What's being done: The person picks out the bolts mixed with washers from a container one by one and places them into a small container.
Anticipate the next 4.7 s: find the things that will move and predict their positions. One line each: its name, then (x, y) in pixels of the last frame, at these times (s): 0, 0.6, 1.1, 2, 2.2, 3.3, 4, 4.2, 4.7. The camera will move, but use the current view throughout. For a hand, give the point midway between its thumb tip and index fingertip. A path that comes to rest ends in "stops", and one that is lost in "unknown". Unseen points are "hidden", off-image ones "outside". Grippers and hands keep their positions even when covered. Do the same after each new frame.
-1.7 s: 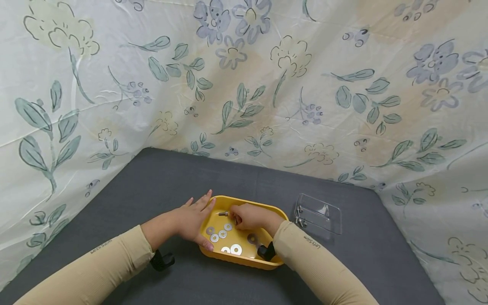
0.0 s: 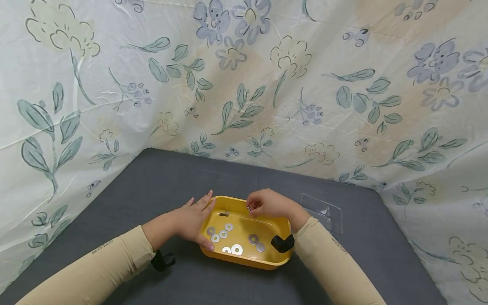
small silver bolt: (249, 208) (274, 198) (298, 197) (318, 202) (319, 202) hidden hidden hidden (322, 225)
right hand: (250, 212) (275, 201) (299, 200) (321, 204) (321, 204) (292, 199) (253, 203) (244, 206) (227, 216)

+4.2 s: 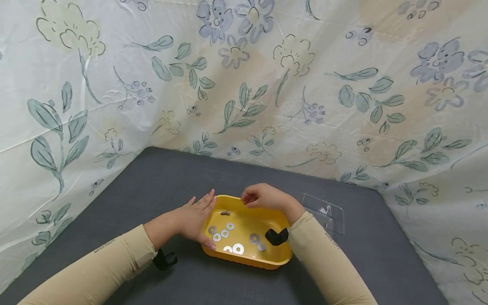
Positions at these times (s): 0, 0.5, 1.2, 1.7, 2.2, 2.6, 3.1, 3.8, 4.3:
small silver bolt: (225, 213) (225, 213) (226, 214) (231, 218) (237, 222) (237, 219) (245, 210) (279, 198) (305, 199)
right hand: (246, 205) (229, 215) (227, 222) (232, 226) (238, 226) (238, 223) (246, 212) (280, 201) (306, 202)

